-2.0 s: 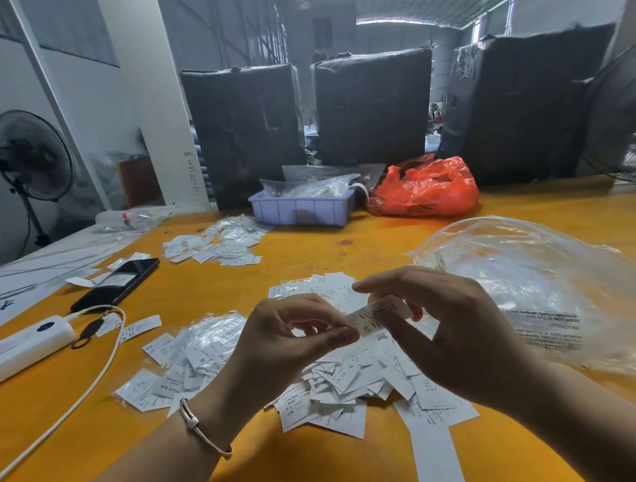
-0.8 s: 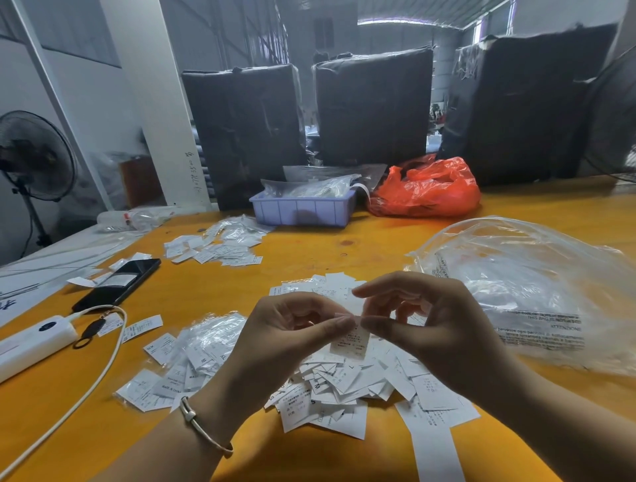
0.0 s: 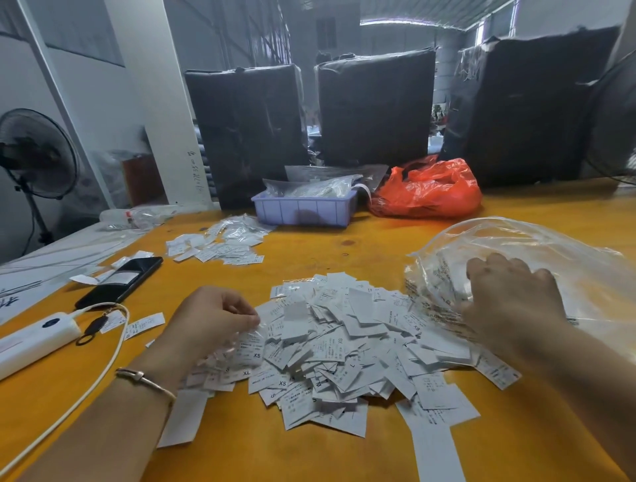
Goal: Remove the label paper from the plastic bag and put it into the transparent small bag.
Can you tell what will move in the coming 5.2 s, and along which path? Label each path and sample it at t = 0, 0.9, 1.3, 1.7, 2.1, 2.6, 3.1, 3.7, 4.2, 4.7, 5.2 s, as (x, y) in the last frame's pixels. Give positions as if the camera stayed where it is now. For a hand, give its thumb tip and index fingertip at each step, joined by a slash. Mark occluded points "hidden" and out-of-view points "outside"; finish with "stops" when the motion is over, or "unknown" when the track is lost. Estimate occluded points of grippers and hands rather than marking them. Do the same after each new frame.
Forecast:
small transparent bag: hidden (362, 316) (354, 325) (348, 319) (343, 300) (330, 296) (334, 303) (352, 313) (347, 313) (350, 328) (353, 344)
white printed paper label: hidden hidden hidden hidden hidden hidden (362, 308) (396, 269) (392, 271) (377, 295) (370, 326)
left hand: (259, 317)/(258, 319) (348, 314)/(347, 287) (346, 327)/(342, 331) (334, 310)/(339, 324) (344, 308)/(345, 306) (327, 298)/(329, 292) (331, 303)/(329, 299) (340, 315)/(345, 306) (350, 322)/(350, 312) (351, 327)/(354, 317) (355, 337)/(359, 331)
right hand: (463, 292)/(467, 276) (378, 307)/(375, 315) (350, 349)/(354, 313) (362, 330)/(366, 339) (360, 327)/(359, 329) (364, 323)/(359, 299) (368, 318)/(361, 310) (402, 270)/(406, 255) (393, 273)/(401, 274) (380, 298)/(383, 299) (372, 327)/(373, 330)

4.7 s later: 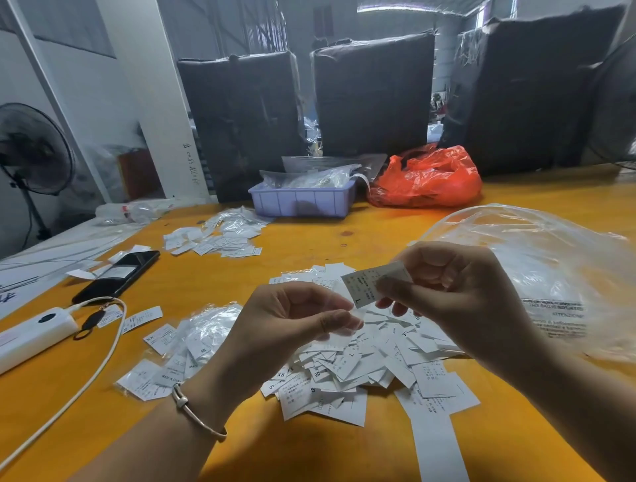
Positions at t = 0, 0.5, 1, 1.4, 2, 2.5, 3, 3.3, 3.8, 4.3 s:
small transparent bag: (348, 318) (351, 333) (352, 329) (347, 321) (343, 301) (335, 292) (350, 313) (345, 325) (349, 301) (339, 318)
white printed paper label: (376, 283) (368, 316) (365, 317) (359, 310) (402, 260) (398, 261) (362, 321) (348, 336) (361, 311) (408, 237)
left hand: (350, 317)/(352, 306) (353, 327)/(358, 321) (344, 297)/(365, 319) (343, 288)/(373, 331) (340, 291)/(349, 319) (344, 307)/(353, 313) (335, 290)/(351, 314) (348, 297)/(352, 296) (347, 313)/(349, 278) (348, 308)/(345, 304)
right hand: (379, 286)/(381, 288) (371, 316)/(371, 319) (366, 321)/(361, 293) (357, 312)/(353, 274) (413, 254)/(407, 220) (415, 257)/(399, 239) (361, 312)/(363, 323) (354, 327)/(350, 339) (370, 300)/(361, 309) (416, 244)/(405, 228)

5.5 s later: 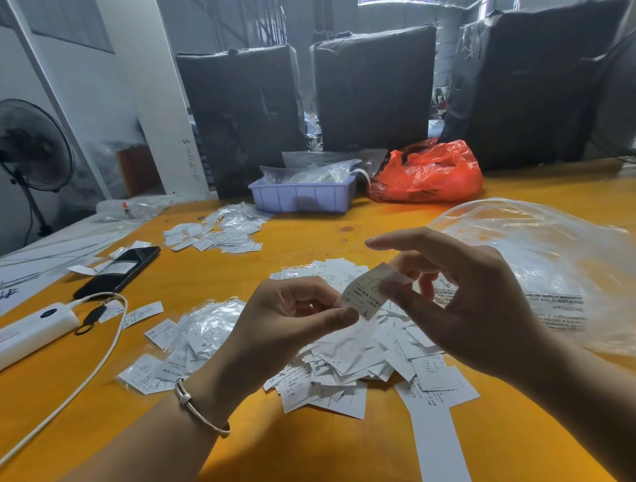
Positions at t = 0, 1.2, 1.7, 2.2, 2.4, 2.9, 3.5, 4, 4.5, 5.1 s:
small transparent bag: (344, 333) (339, 313) (332, 306) (320, 309) (331, 314) (355, 308) (341, 313) (237, 325) (239, 325) hidden
white printed paper label: (374, 290) (341, 309) (333, 304) (319, 310) (331, 314) (356, 308) (341, 315) (235, 328) (237, 329) hidden
left hand: (360, 312)/(355, 317) (345, 293)/(348, 295) (341, 289)/(341, 286) (338, 283)/(338, 281) (342, 291)/(341, 290) (330, 290)/(331, 301) (333, 293)/(339, 296) (232, 291)/(238, 299) (238, 280)/(245, 274) (293, 300)/(302, 297)
right hand: (381, 281)/(366, 246) (368, 292)/(361, 276) (352, 303)/(334, 278) (345, 309)/(340, 284) (345, 324)/(350, 315) (352, 310)/(361, 322) (354, 314)/(364, 320) (460, 250)/(460, 246) (491, 270)/(487, 261) (507, 261)/(489, 257)

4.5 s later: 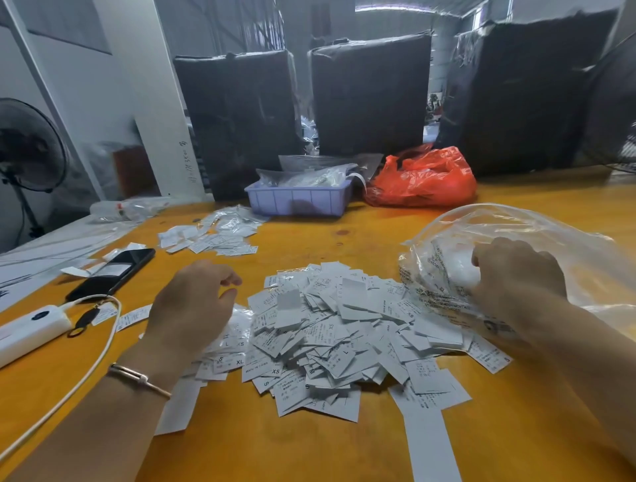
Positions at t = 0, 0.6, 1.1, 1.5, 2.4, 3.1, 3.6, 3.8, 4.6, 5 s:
small transparent bag: hidden hidden (462, 262) (358, 319) (305, 295) (328, 297) (325, 295) (333, 301) (329, 319) (333, 323)
white printed paper label: hidden hidden hidden hidden hidden (380, 311) (373, 271) (372, 266) (364, 263) (362, 265)
left hand: (234, 282)/(241, 277) (288, 303)/(298, 300) (302, 307)/(311, 304) (347, 302)/(333, 257) (297, 286)/(296, 281) (321, 292)/(322, 295) (322, 304)/(322, 299) (329, 301)/(330, 307) (343, 318)/(335, 310) (347, 322)/(336, 310)
right hand: (483, 275)/(480, 266) (499, 265)/(482, 262) (452, 243)/(470, 249) (366, 309)/(354, 300) (349, 317)/(343, 269) (355, 305)/(355, 297) (390, 275)/(392, 276) (389, 276)/(397, 268) (371, 276)/(381, 253) (368, 275)/(377, 252)

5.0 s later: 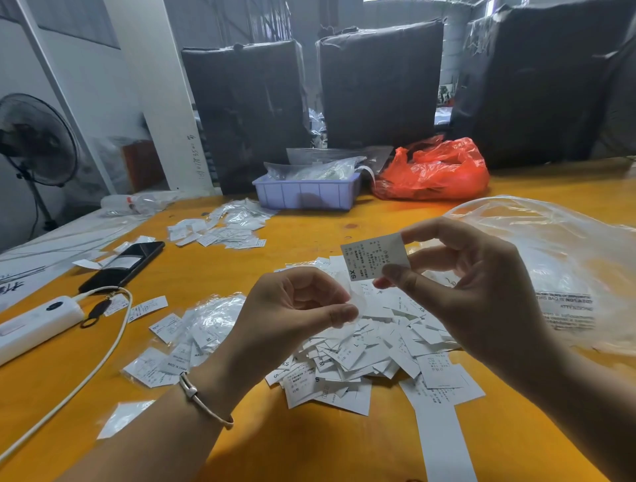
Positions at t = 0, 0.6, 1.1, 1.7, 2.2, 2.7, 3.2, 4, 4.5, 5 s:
small transparent bag: (344, 316) (349, 323) (340, 301) (301, 296) (243, 321) hidden hidden hidden hidden hidden
white printed paper label: (375, 256) (374, 296) (346, 289) (300, 298) (237, 328) hidden hidden hidden hidden hidden
small transparent bag: hidden hidden hidden hidden hidden (474, 261) (356, 300) (315, 287) (329, 291) (330, 287)
white printed paper label: hidden hidden hidden hidden hidden hidden hidden (382, 309) (377, 278) (392, 262)
left hand: (358, 315)/(347, 303) (352, 309)/(353, 309) (348, 296)/(347, 295) (316, 283)/(317, 280) (247, 308)/(240, 310) (282, 284)/(277, 276) (365, 302)/(355, 261) (316, 293)/(311, 287) (313, 294)/(312, 291) (337, 296)/(326, 271)
right hand: (381, 267)/(391, 243) (391, 296)/(387, 289) (372, 286)/(358, 263) (442, 236)/(444, 236) (511, 267)/(500, 276) (480, 245)/(499, 246) (373, 299)/(373, 282) (360, 315)/(363, 306) (380, 281)/(380, 278) (395, 270)/(386, 264)

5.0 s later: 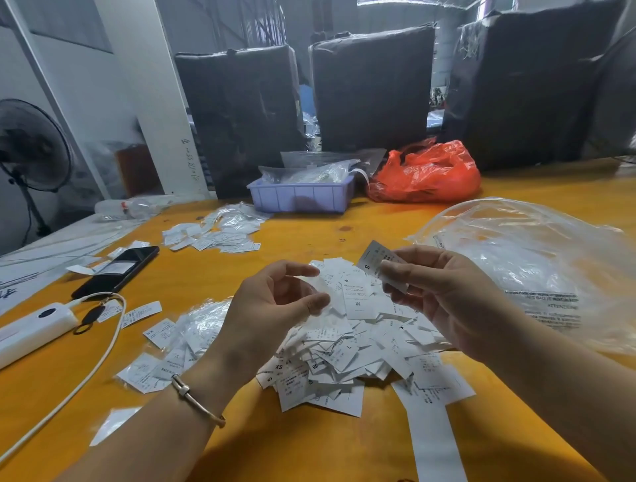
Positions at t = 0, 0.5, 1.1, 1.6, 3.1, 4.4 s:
small transparent bag: (322, 290) (332, 303) (339, 324) (344, 306) (340, 322) (336, 307)
white printed paper label: (383, 264) (387, 260) (375, 280) (377, 270) (375, 277) (339, 304)
left hand: (329, 299)/(319, 274) (340, 295)/(336, 300) (352, 311)/(349, 313) (343, 303)/(346, 295) (353, 310)/(349, 307) (339, 293)/(348, 293)
right hand: (386, 273)/(376, 266) (384, 256)/(381, 263) (368, 277)/(368, 272) (381, 268)/(365, 254) (379, 279)/(369, 256) (356, 299)/(359, 293)

